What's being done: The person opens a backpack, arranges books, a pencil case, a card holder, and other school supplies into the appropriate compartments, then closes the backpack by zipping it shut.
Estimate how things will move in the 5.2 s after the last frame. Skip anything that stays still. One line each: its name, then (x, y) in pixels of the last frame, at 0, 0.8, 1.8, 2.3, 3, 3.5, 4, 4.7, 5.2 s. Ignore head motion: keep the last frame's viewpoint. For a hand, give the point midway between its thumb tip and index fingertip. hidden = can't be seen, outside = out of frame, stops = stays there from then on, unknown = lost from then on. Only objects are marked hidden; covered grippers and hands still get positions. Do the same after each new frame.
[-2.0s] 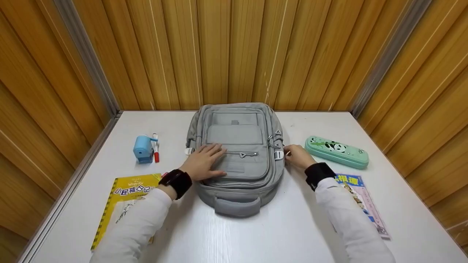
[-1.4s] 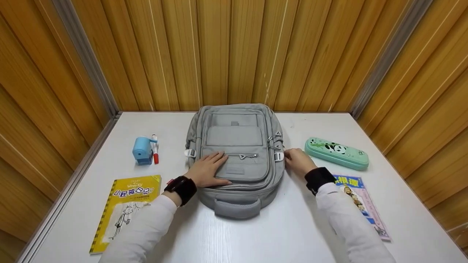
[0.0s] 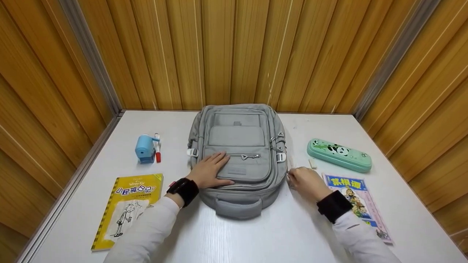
right hand: (295, 181) (288, 196) (261, 202) (248, 202) (245, 198) (253, 190) stops

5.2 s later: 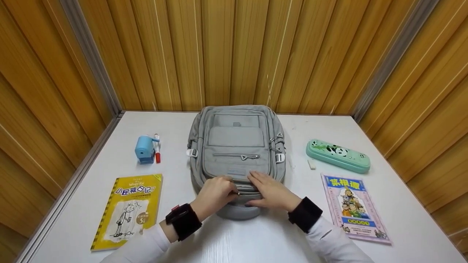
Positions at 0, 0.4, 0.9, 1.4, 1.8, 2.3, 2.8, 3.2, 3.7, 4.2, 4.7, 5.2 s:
left hand: (240, 198) (238, 200) (235, 201) (222, 199) (209, 196) (194, 185) (190, 170) (189, 161) (190, 154) (189, 153) (190, 152) (218, 180)

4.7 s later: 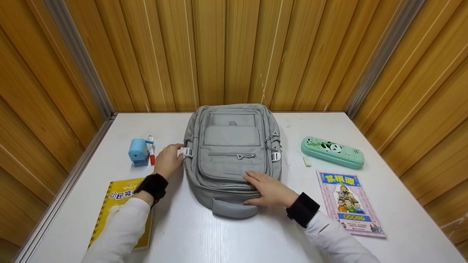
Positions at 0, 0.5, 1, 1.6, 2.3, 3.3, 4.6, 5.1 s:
yellow book: (117, 207) (117, 207) (117, 207) (117, 207) (117, 207) (117, 207) (124, 215) (129, 211)
left hand: (187, 153) (215, 180) (220, 187) (221, 190) (220, 189) (175, 181) (125, 218) (122, 202)
right hand: (248, 191) (248, 186) (251, 185) (252, 189) (251, 187) (254, 151) (256, 147) (255, 147)

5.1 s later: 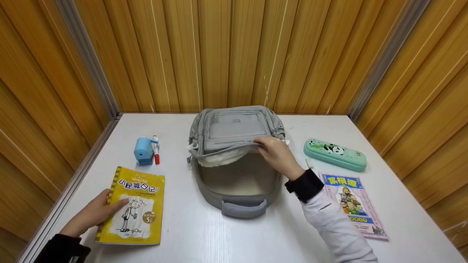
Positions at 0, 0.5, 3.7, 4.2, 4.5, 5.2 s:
yellow book: (135, 206) (158, 199) (240, 174) stops
left hand: (127, 199) (149, 191) (235, 164) (248, 179) (240, 158) (233, 153)

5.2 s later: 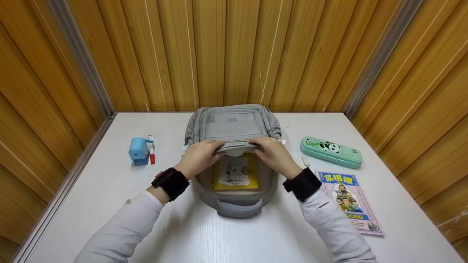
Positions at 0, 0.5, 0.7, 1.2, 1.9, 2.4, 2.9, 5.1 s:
pink and blue book: (348, 201) (348, 201) (348, 201) (348, 201) (346, 200) (345, 200) (338, 199) hidden
right hand: (254, 149) (259, 151) (265, 154) (317, 180) (361, 204) (361, 205) (358, 199) unknown

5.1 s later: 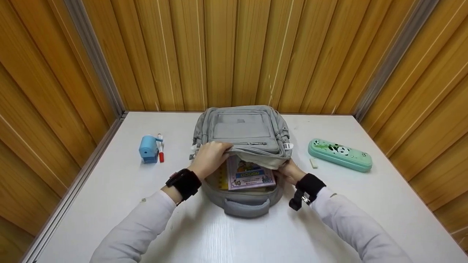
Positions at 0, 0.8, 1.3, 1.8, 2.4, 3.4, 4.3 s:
left hand: (234, 155) (232, 156) (233, 156) (234, 159) (238, 178) (194, 155) (197, 160)

